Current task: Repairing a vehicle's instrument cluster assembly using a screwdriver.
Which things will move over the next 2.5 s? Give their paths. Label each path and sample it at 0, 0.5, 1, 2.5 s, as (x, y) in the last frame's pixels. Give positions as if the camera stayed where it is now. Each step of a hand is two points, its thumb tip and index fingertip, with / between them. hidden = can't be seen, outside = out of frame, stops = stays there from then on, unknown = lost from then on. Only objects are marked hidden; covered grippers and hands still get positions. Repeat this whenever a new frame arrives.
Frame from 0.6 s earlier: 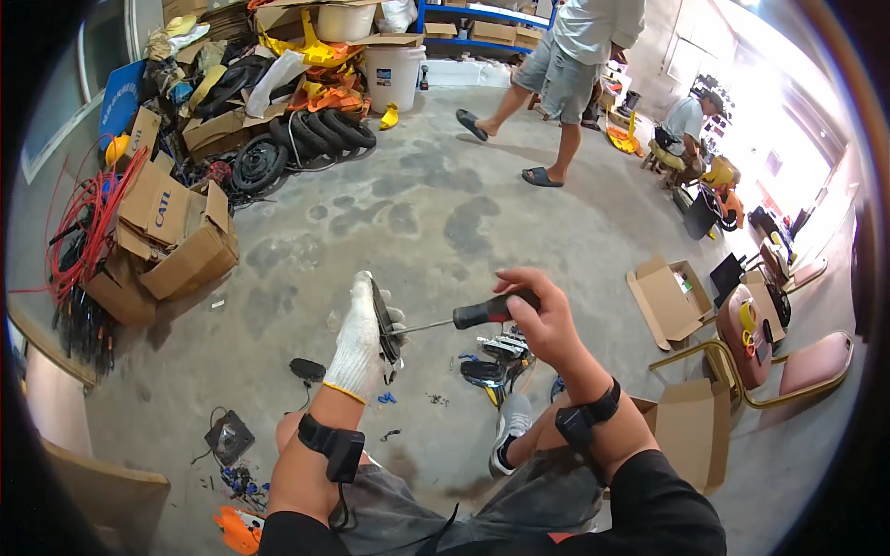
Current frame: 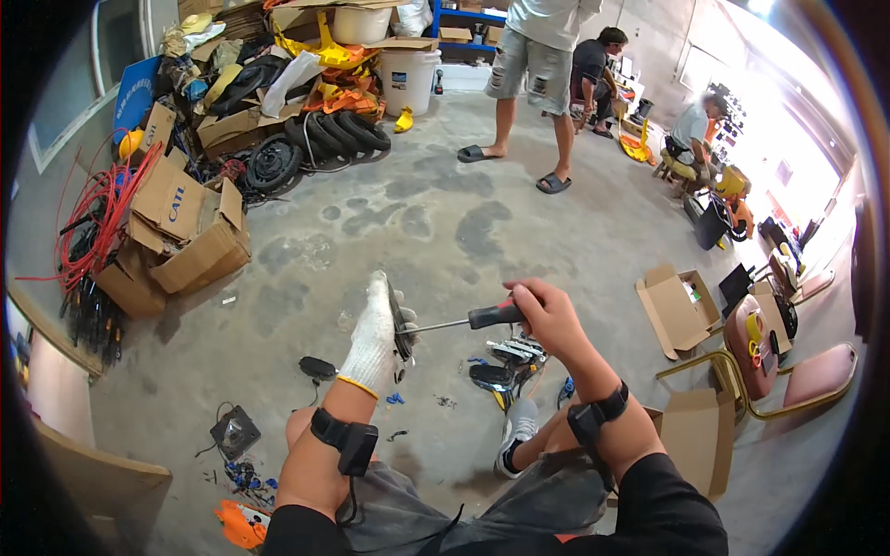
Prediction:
right hand: (516, 296)/(508, 287) (520, 293)/(518, 268) (516, 296)/(510, 278) (514, 292)/(513, 270)

